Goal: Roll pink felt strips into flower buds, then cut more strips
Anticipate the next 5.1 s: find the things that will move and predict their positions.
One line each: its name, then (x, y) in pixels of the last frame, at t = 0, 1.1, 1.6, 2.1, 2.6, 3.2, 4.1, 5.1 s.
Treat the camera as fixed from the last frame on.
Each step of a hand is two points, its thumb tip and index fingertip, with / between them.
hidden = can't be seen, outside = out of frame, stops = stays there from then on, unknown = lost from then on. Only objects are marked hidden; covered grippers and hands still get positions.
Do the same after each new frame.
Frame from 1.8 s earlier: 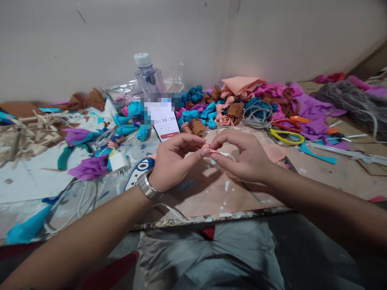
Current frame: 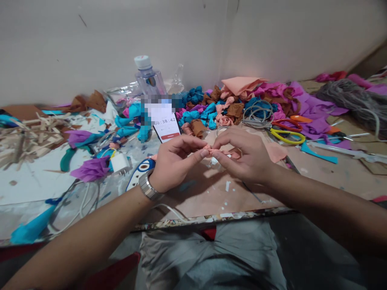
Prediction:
twisted peach-pink felt strip: (208, 151) (210, 152) (209, 152) (209, 153) (209, 153) (210, 154) (212, 159) (212, 161)
left hand: (212, 153)/(206, 146) (211, 159)/(208, 151) (210, 156)/(209, 148) (210, 156)/(209, 149) (211, 156)/(210, 151) (210, 155)/(209, 148) (215, 169)/(213, 156) (214, 167)/(213, 161)

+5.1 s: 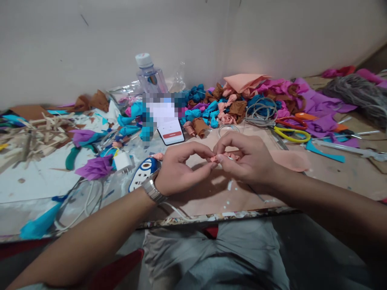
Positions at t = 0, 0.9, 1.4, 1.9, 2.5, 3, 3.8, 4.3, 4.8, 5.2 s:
twisted peach-pink felt strip: (214, 160) (215, 155) (211, 157) (213, 157) (210, 153) (212, 150) stops
left hand: (215, 166)/(214, 160) (211, 158)/(208, 152) (213, 159)/(211, 155) (215, 159)/(215, 153) (218, 161)/(210, 144) (218, 160)/(212, 141) (210, 151)/(207, 137) (213, 153)/(213, 139) (213, 157)/(209, 140) (214, 156)/(210, 148)
right hand: (216, 158)/(220, 158) (214, 160)/(213, 153) (214, 160)/(216, 159) (214, 158)/(217, 160) (213, 156)/(217, 157) (214, 153)/(218, 154) (213, 154)/(211, 151) (215, 150)/(215, 152) (212, 151)/(215, 152) (212, 151)/(214, 149)

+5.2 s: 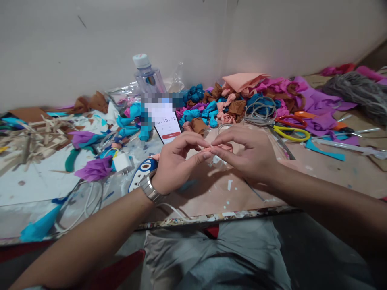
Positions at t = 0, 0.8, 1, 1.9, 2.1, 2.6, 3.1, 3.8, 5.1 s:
left hand: (213, 156)/(209, 148) (211, 154)/(208, 147) (210, 153)/(206, 141) (212, 155)/(213, 143) (212, 156)/(209, 140) (214, 161)/(212, 148) (215, 162)/(212, 150) (208, 150)/(208, 141) (210, 153)/(207, 143)

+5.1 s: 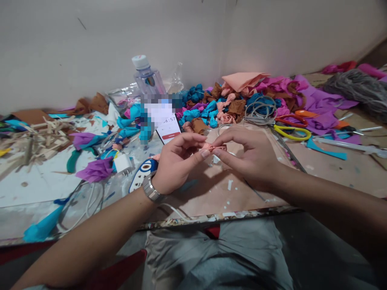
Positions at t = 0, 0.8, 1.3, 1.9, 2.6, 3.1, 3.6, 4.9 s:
left hand: (210, 153)/(207, 143) (212, 154)/(211, 145) (210, 150)/(211, 144) (213, 152)/(215, 143) (209, 148)/(212, 143) (211, 148)/(216, 143) (206, 143)/(208, 141) (210, 150)/(211, 144)

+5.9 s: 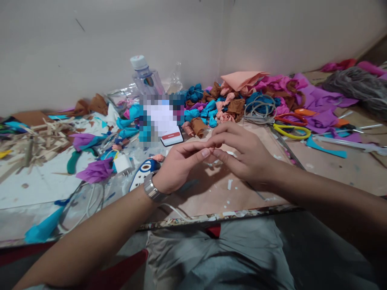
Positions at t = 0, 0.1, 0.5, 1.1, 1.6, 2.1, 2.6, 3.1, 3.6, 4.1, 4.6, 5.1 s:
left hand: (211, 151)/(214, 145) (204, 142)/(208, 144) (207, 143)/(206, 151) (206, 148)/(205, 144) (212, 151)/(211, 145) (209, 151)/(209, 142) (211, 151)/(212, 143) (212, 150)/(212, 143) (215, 156)/(215, 151) (211, 149)/(212, 146) (212, 154)/(212, 148) (209, 152)/(211, 146)
right hand: (215, 152)/(205, 149) (215, 149)/(208, 147) (215, 149)/(209, 145) (214, 151)/(208, 146) (212, 153)/(211, 144) (210, 156)/(214, 155) stops

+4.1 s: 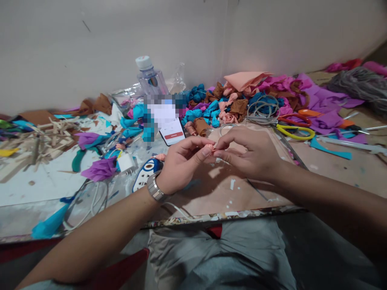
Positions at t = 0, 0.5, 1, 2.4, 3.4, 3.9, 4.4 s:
left hand: (214, 149)/(215, 146) (216, 154)/(216, 147) (212, 151)/(214, 145) (208, 152)/(210, 139) (211, 146)/(209, 163) (217, 151)/(211, 164) (217, 154)/(213, 145)
right hand: (214, 154)/(220, 152) (214, 154)/(220, 152) (213, 157)/(219, 154) (214, 154)/(217, 154) (218, 148)/(222, 145) (220, 147)/(224, 147) (213, 156)/(216, 151)

